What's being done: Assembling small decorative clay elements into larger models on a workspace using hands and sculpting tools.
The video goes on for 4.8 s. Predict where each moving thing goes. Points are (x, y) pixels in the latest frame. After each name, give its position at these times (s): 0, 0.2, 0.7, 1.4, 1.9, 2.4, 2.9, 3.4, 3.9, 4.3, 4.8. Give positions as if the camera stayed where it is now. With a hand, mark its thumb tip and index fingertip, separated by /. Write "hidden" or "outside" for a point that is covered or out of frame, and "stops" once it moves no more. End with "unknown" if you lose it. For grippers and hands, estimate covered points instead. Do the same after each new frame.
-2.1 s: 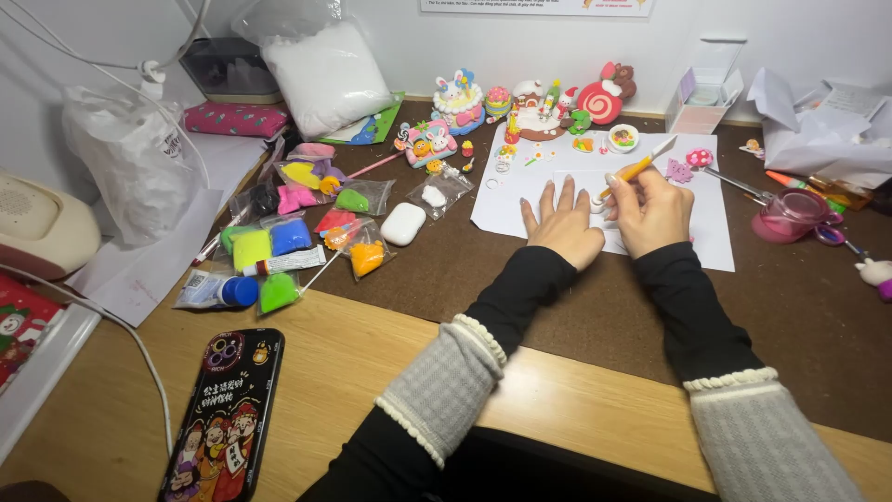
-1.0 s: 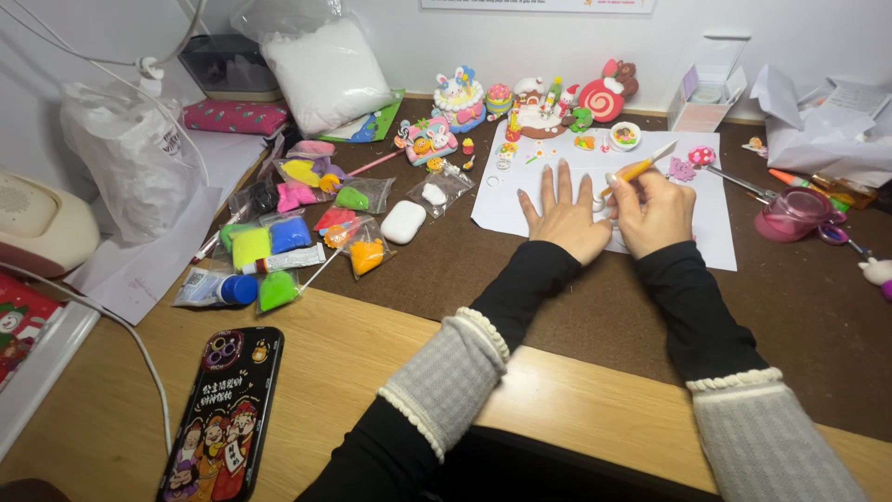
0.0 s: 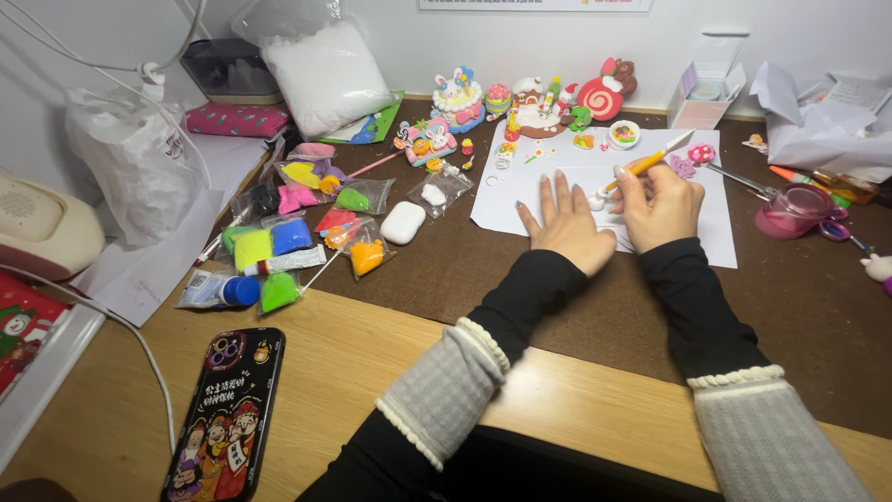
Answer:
left hand: (605, 235)/(576, 188) (608, 240)/(583, 189) (613, 243)/(577, 192) (611, 235)/(579, 187) (607, 230)/(574, 186) (611, 233)/(584, 188) (621, 236)/(588, 191) (618, 254)/(587, 200) (621, 238)/(587, 195) stops

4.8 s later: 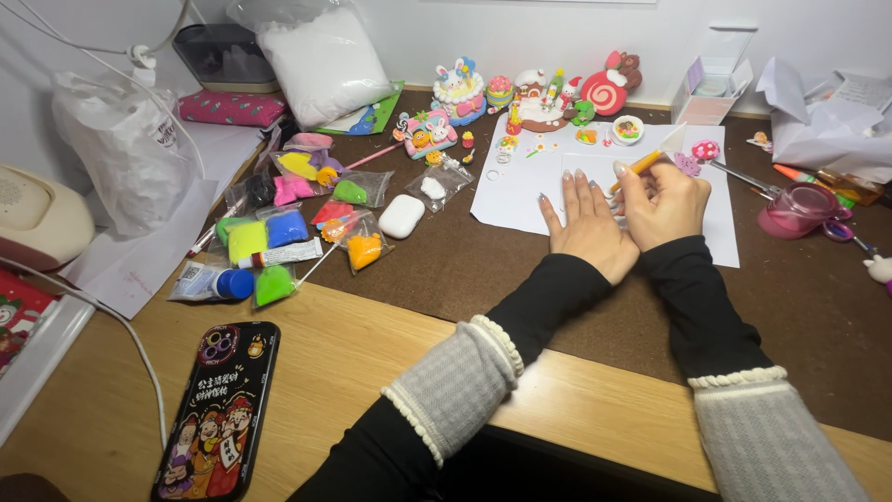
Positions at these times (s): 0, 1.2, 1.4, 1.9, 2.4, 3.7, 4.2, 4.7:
yellow-handled sculpting tool: (647, 160) (657, 157) (662, 158) (661, 158) (699, 149) (698, 149) (692, 150) (676, 148)
small white clay piece: (613, 202) (613, 202) (613, 202) (613, 202) (601, 203) (617, 180) (616, 181) (619, 188)
left hand: (627, 231)/(593, 186) (621, 239)/(593, 189) (621, 236)/(594, 188) (629, 240)/(595, 190) (610, 213)/(603, 193) (625, 195)/(621, 169) (624, 195)/(619, 168) (626, 203)/(623, 174)
right hand: (621, 169)/(624, 177) (630, 166)/(632, 174) (630, 167)/(633, 175) (635, 167)/(637, 173) (666, 148)/(662, 167) (662, 151)/(656, 175) (656, 149)/(651, 171) (646, 154)/(653, 171)

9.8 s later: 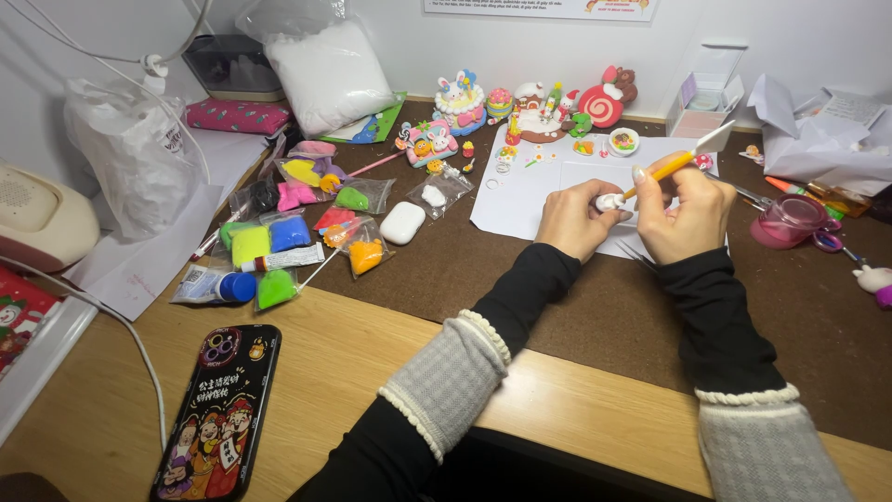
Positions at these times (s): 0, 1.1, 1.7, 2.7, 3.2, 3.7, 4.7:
yellow-handled sculpting tool: (672, 165) (688, 161) (736, 146) (648, 176) (635, 181) (635, 182) (646, 183)
small white clay piece: (609, 202) (606, 199) (606, 200) (595, 221) stops
left hand: (624, 212)/(619, 197) (624, 209)/(623, 183) (630, 217)/(609, 198) (593, 233)/(598, 212) stops
right hand: (642, 173)/(648, 188) (649, 166)/(649, 180) (694, 153)/(704, 169) (627, 184)/(629, 191) (617, 192)/(620, 198) (614, 194)/(616, 197) (623, 191)/(624, 196)

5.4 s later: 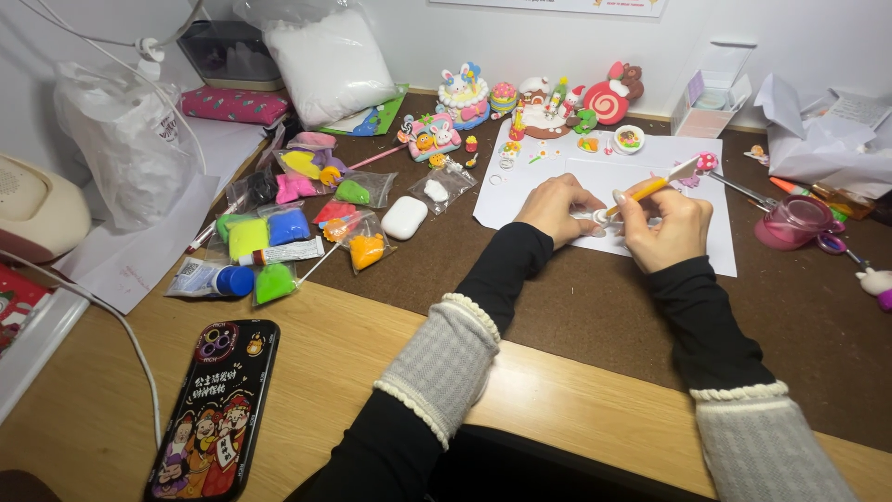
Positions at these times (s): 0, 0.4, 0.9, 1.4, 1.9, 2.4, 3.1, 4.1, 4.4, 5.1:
yellow-handled sculpting tool: (648, 188) (654, 185) (660, 183) (651, 185) (650, 187) (656, 184) (657, 182) (653, 183) (648, 183) (709, 154)
right hand: (631, 195)/(626, 197) (637, 195)/(635, 195) (638, 193)/(636, 192) (633, 197)/(630, 197) (632, 196)/(626, 196) (637, 193)/(634, 193) (636, 189)/(636, 191) (633, 191)/(631, 193) (628, 192)/(629, 192) (683, 171)/(690, 189)

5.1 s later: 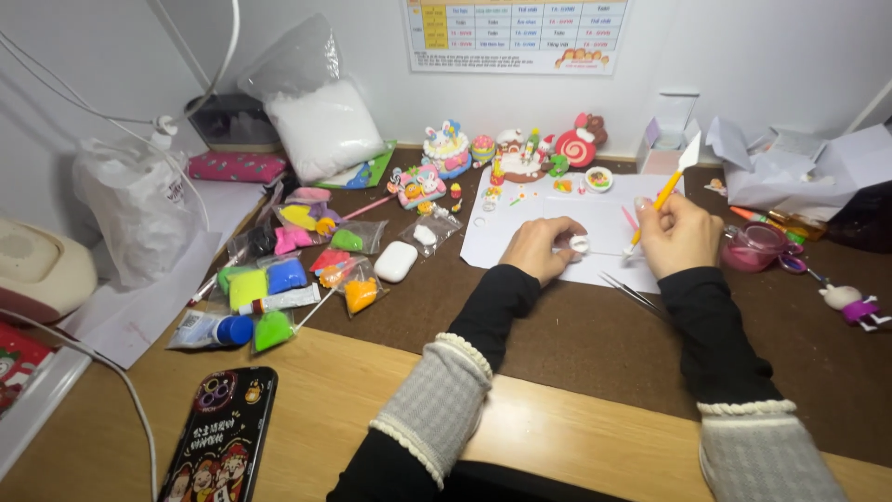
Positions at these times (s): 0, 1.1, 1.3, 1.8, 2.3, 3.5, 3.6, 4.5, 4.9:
yellow-handled sculpting tool: (668, 191) (675, 275) stops
small white clay piece: (580, 244) (575, 224) (572, 227) (572, 223) (574, 229) (581, 237) stops
metal tweezers: (634, 294) (625, 286) (638, 306) (614, 259) (665, 194) (636, 223) (635, 223) (635, 225) (647, 226)
left hand: (576, 255)/(582, 234) (574, 223)/(581, 211) (568, 228)/(579, 214) (579, 240)/(582, 212) (582, 244)/(586, 221) (586, 253)/(586, 228) stops
right hand: (648, 207)/(656, 223) (631, 292)/(641, 278) (624, 299)/(625, 275) (629, 231)/(612, 222) (662, 209)/(651, 181) (599, 222)/(604, 226) (606, 219)/(609, 227) (606, 222)/(601, 213) (618, 224)/(610, 211)

